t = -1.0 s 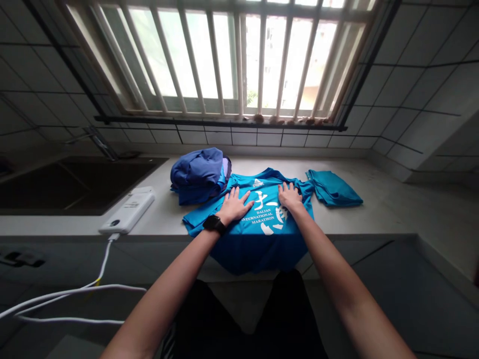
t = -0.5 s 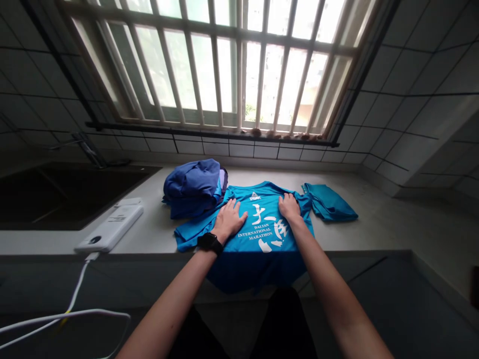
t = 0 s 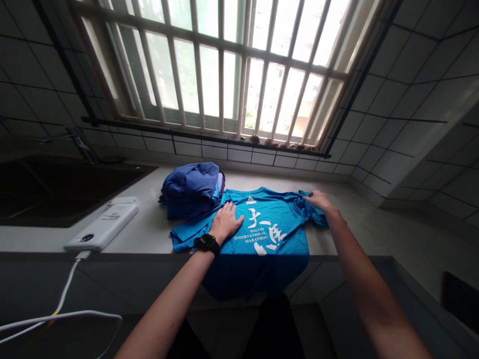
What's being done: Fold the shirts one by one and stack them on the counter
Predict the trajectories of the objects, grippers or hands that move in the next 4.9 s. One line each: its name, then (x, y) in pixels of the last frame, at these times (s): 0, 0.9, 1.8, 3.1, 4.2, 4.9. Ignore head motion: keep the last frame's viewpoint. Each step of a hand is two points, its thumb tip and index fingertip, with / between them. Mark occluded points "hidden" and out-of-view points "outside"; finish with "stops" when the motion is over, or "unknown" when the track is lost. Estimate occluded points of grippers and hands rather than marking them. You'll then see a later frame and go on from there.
left hand: (240, 216)/(235, 206) (240, 216)/(236, 206) (213, 209)/(208, 203) (170, 196)/(168, 194) (236, 212)/(234, 204) (235, 209)/(232, 198)
right hand: (303, 199)/(306, 197) (259, 213)/(256, 206) (255, 202)/(250, 199) (253, 205)/(248, 203) (277, 202)/(279, 197) (325, 200)/(320, 202)

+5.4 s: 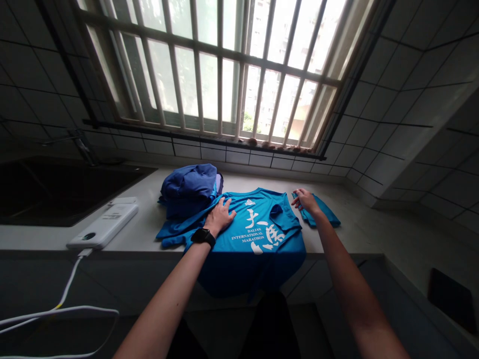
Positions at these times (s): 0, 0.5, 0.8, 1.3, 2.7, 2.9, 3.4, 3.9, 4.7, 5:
left hand: (233, 210)/(230, 200) (233, 211)/(230, 200) (233, 211)/(231, 201) (236, 213)/(235, 204) (204, 200)/(200, 207) (228, 216)/(224, 216) (232, 201)/(230, 204) (234, 221)/(237, 220) (234, 211)/(236, 209) (237, 203)/(238, 198)
right hand: (295, 191)/(290, 194) (272, 209)/(268, 196) (268, 210)/(267, 203) (241, 207)/(237, 201) (243, 202)/(242, 197) (243, 202)/(241, 197) (243, 202)/(242, 196) (243, 202)/(241, 197) (244, 201)/(243, 195) (248, 197)/(248, 192)

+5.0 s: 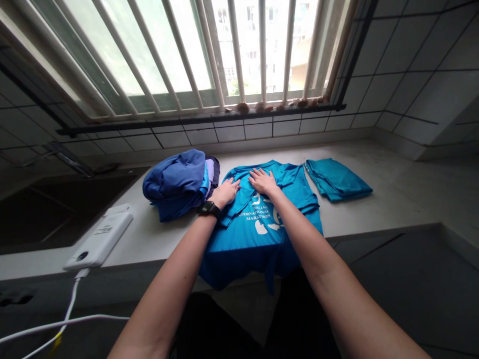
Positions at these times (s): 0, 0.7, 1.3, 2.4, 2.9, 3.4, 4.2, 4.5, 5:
turquoise marathon T-shirt with white print: (262, 216) (258, 214) (262, 213) (259, 208) (257, 217) (256, 222) (264, 218) (261, 200) (265, 208)
left hand: (238, 187)/(240, 181) (237, 183)/(237, 174) (233, 177)/(232, 171) (233, 165)/(238, 159) (235, 175)/(230, 173) (217, 191)/(211, 190) (240, 217)/(245, 213) (239, 191)/(243, 190) (219, 236)/(216, 240)
right hand: (249, 178)/(249, 172) (250, 172)/(249, 166) (281, 170)/(282, 163) (289, 151)/(286, 145) (291, 173)/(290, 174) (305, 169)/(304, 174) (300, 212)/(294, 211) (295, 182)/(290, 186) (323, 218)/(315, 212)

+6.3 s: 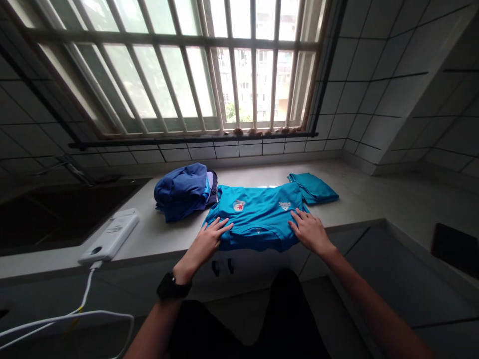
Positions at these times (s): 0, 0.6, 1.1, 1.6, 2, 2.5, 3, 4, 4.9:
left hand: (215, 237)/(233, 225) (232, 217)/(237, 206) (236, 204)/(240, 199) (249, 213)/(247, 203) (243, 210)/(243, 201) (248, 249)/(248, 226) (231, 243)/(238, 244) (244, 219)/(243, 209) (230, 250)/(243, 234)
right hand: (290, 222)/(290, 213) (293, 207)/(291, 203) (290, 211)/(295, 214) (283, 203)/(280, 197) (275, 197)/(276, 190) (280, 229)/(272, 215) (304, 239)/(284, 236) (272, 217)/(270, 208) (286, 247)/(263, 234)

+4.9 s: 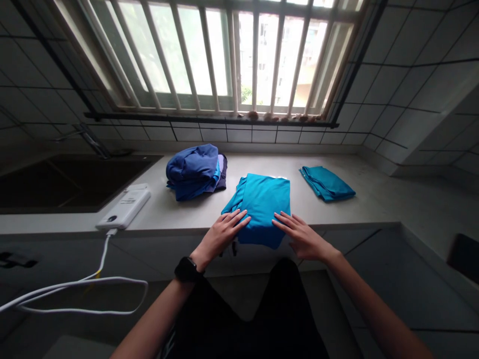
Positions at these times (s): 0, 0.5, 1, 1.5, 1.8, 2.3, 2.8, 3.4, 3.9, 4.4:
turquoise marathon T-shirt with white print: (262, 207) (264, 210) (259, 203) (253, 199) (255, 211) (242, 198) (185, 156) (192, 158) (188, 158) (187, 158)
teal T-shirt: (326, 183) (326, 183) (326, 183) (326, 183) (326, 183) (326, 183) (326, 183) (326, 183) (326, 183) (314, 181)
left hand: (236, 233)/(250, 219) (236, 213)/(245, 204) (258, 204)/(259, 195) (267, 225)/(255, 206) (246, 208)/(237, 199) (235, 200)/(227, 184) (180, 153)/(162, 143) (184, 176)/(178, 168) (184, 174)/(180, 167) (191, 175)/(187, 168)
right hand: (292, 237)/(270, 222) (282, 222)/(277, 222) (272, 209)/(271, 198) (271, 200)/(267, 192) (272, 200)/(283, 192) (258, 187)/(263, 167) (199, 149)/(197, 137) (199, 176)/(197, 167) (274, 186)/(271, 175) (312, 172)/(310, 172)

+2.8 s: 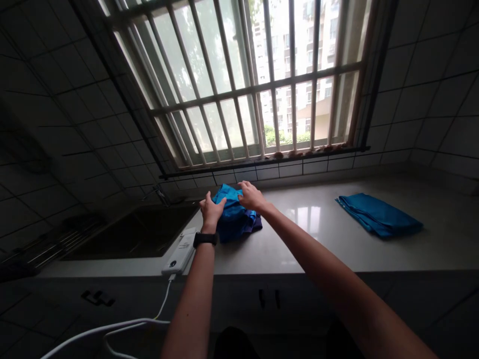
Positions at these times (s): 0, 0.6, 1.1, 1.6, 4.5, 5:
teal T-shirt: (379, 215) (379, 215) (379, 215) (361, 212) (370, 239) (299, 245)
left hand: (224, 198)/(210, 192) (227, 217)/(221, 210) (227, 216)/(223, 210) (233, 217)/(229, 210) (303, 254)/(295, 260) (287, 240)/(290, 243)
right hand: (239, 194)/(236, 183) (239, 217)/(237, 208) (313, 221)/(307, 210) (355, 202)/(352, 202) unknown

